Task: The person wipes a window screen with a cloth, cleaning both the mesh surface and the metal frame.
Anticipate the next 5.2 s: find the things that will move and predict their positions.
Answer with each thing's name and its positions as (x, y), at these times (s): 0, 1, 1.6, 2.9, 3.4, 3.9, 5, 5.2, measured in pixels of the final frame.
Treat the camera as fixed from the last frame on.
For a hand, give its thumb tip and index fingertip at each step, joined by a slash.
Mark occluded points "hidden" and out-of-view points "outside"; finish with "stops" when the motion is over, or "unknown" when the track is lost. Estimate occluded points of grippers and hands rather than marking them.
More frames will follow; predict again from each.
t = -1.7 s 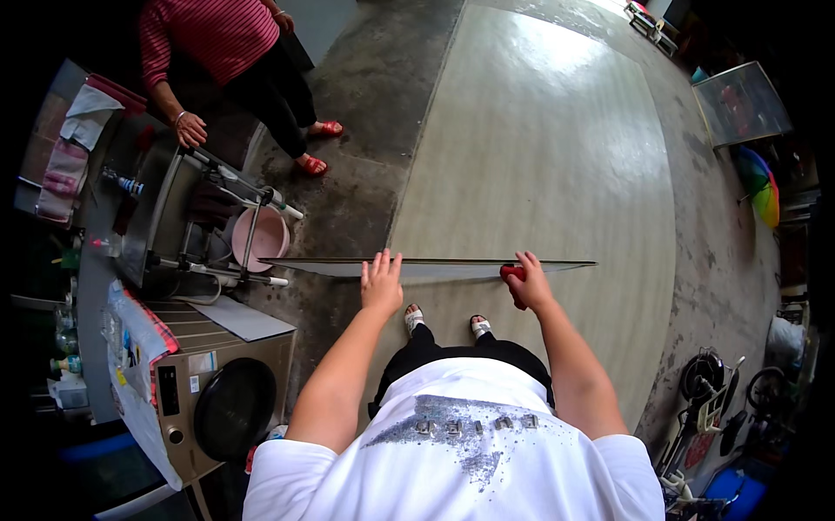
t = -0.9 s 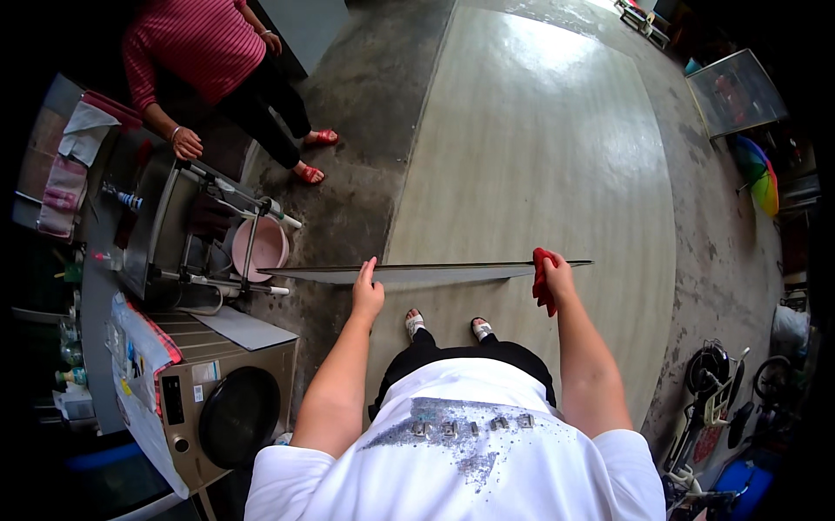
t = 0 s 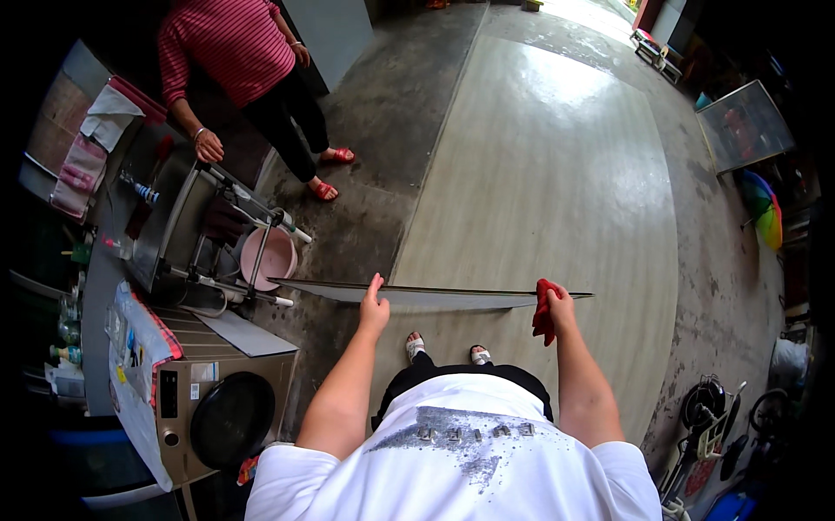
metal-framed window screen: (431, 300) (426, 298) (422, 300) (449, 296) (442, 293) (432, 294) (424, 297) (420, 298)
red cloth: (544, 309) (481, 271) (457, 267) (669, 318) (704, 345) (708, 331) (691, 306) (681, 300)
left hand: (382, 300)/(376, 274) (386, 295)/(382, 272) (387, 297)/(387, 277) (378, 296)/(384, 278) (380, 296)/(386, 278) (387, 296)/(392, 279) stops
right hand: (549, 289)/(549, 283) (480, 266)/(482, 258) (459, 268)/(460, 253) (680, 295)/(681, 294) (718, 321)/(721, 322) (723, 307)/(725, 308) (706, 284)/(707, 282) (694, 279)/(696, 277)

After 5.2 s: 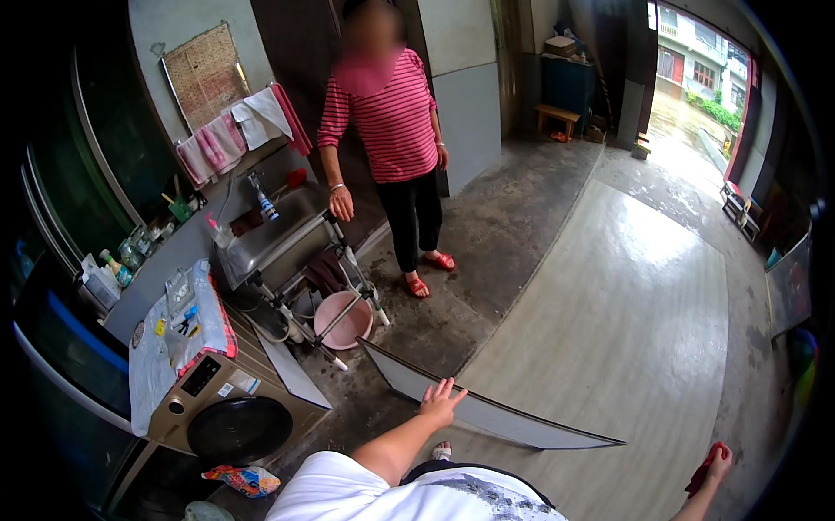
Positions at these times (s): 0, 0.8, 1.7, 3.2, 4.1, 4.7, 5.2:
red cloth: (703, 468) (628, 429) (501, 397) (601, 432) (560, 418) stops
right hand: (721, 448)/(724, 446) (634, 415)/(634, 413) (507, 414)/(499, 393) (592, 439)/(595, 429) (555, 432)/(556, 414) stops

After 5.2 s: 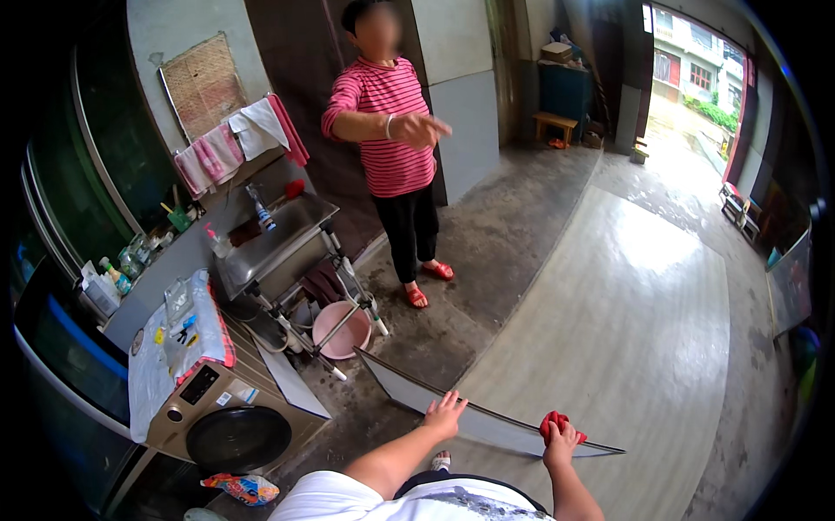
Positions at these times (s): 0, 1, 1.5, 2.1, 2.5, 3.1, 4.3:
metal-framed window screen: (480, 425) (476, 404) (502, 415) (484, 413) (473, 419) (489, 427) (518, 433)
red cloth: (556, 426) (488, 393) (556, 419) (551, 419) (497, 404) (599, 438) (584, 435)
left hand: (452, 422)/(465, 399) (452, 416)/(467, 391) (452, 413)/(463, 389) (461, 413)/(465, 390) (452, 420)/(472, 395) (462, 420)/(474, 395) (550, 437)/(547, 437)
right hand: (551, 441)/(552, 423) (483, 408)/(481, 391) (553, 436)/(551, 414) (546, 436)/(545, 415) (494, 423)/(489, 401) (594, 451)/(595, 435) (577, 448)/(580, 430)

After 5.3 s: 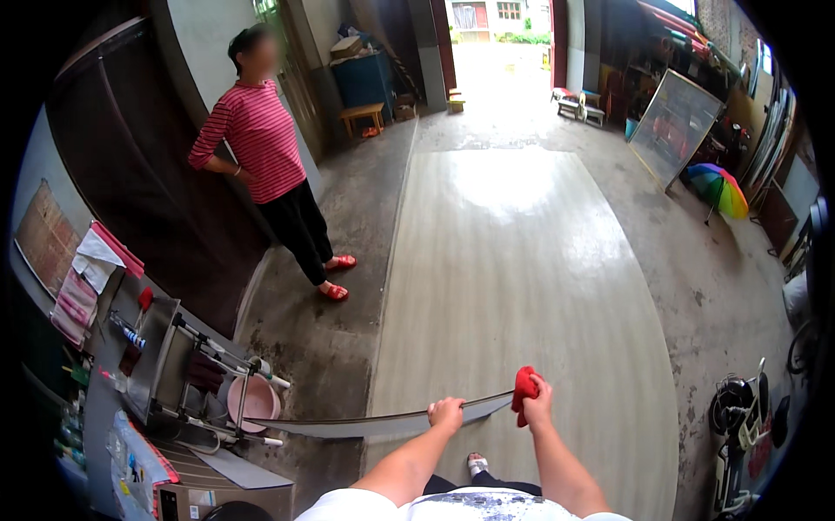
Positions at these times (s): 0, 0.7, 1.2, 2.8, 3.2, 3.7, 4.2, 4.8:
metal-framed window screen: (398, 423) (408, 404) (461, 368) (469, 347) (464, 349) (475, 328) (456, 326) (443, 321)
red cloth: (524, 391) (532, 349) (586, 319) (394, 322) (449, 199) (425, 328) (451, 349) (479, 326)
left hand: (460, 408)/(464, 401) (411, 368)/(416, 354) (412, 342)/(409, 320) (314, 339)/(321, 318) (311, 345)/(315, 325) (301, 346)/(307, 333) (277, 347)/(283, 334) (251, 360)/(255, 348)
right hand: (527, 398)/(532, 376) (578, 344)/(550, 308) (583, 328)/(614, 289) (409, 347)/(387, 339) (452, 261)/(439, 244) (447, 343)/(428, 343) (460, 352)/(449, 349) (497, 333)/(486, 331)

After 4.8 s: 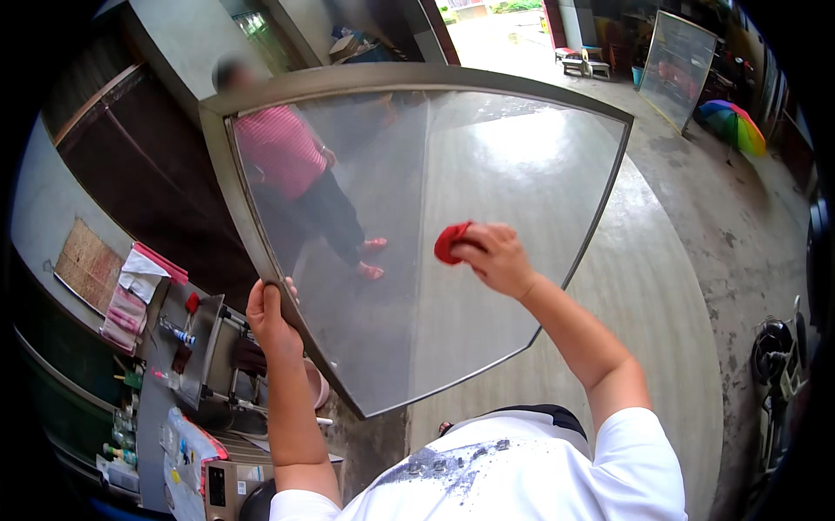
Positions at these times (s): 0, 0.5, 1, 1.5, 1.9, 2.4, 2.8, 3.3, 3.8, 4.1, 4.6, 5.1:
metal-framed window screen: (420, 241) (424, 230) (434, 221) (438, 213) (427, 207) (427, 198) (439, 204) (433, 197) (414, 203) (411, 213) (419, 219) (410, 216)
red cloth: (453, 242) (479, 237) (527, 157) (563, 131) (471, 229) (425, 221) (351, 223) (350, 231) (369, 285) (363, 265) (303, 285) (374, 219)
left hand: (268, 283)/(272, 275) (260, 288)/(263, 279) (261, 293)/(266, 284) (254, 297)/(262, 288) (258, 289)/(265, 278) (285, 271)/(292, 259) (305, 257)/(310, 244) (303, 251)/(307, 237) (285, 261)/(291, 248) (291, 273)/(297, 261) (288, 286)/(292, 275) (290, 296)/(295, 284)
right hand: (473, 250)/(456, 244) (488, 249)/(479, 235) (526, 178)/(529, 153) (550, 145)/(565, 121) (483, 235)/(479, 219) (435, 240)/(427, 213) (355, 256)/(332, 229) (366, 259)/(340, 243) (388, 296)/(365, 291) (384, 279)/(358, 249) (336, 309)/(299, 271) (384, 246)/(371, 219)

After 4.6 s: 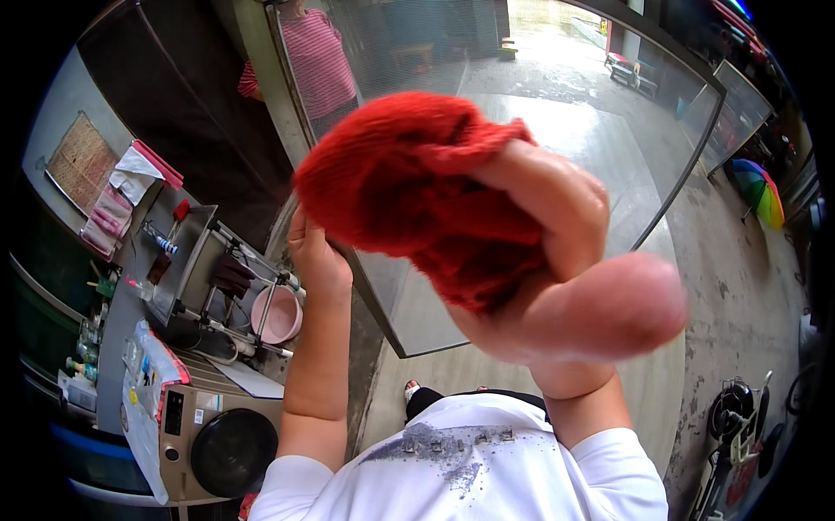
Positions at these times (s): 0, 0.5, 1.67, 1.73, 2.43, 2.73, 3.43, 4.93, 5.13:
metal-framed window screen: (489, 163) (481, 156) (444, 153) (441, 153) (453, 160) (460, 148) (470, 160) (484, 184) (479, 187)
red cloth: (417, 189) (455, 145) (580, 122) (600, 125) (490, 159) (530, 147) (588, 144) (367, 155) (426, 96)
left hand: (313, 201)/(320, 189) (313, 213)/(321, 200) (258, 240)/(270, 227) (255, 245)/(268, 233) (241, 258)/(254, 248) (245, 254)/(258, 244) (255, 254)/(267, 239) (304, 243)/(306, 232) (288, 249)/(296, 237)
right hand: (426, 237)/(481, 155) (452, 179)/(457, 142) (557, 136)/(579, 111) (588, 132)/(620, 112) (494, 179)/(501, 150) (527, 169)/(535, 139) (575, 152)/(601, 128) (378, 194)/(356, 162) (444, 139)/(431, 93)

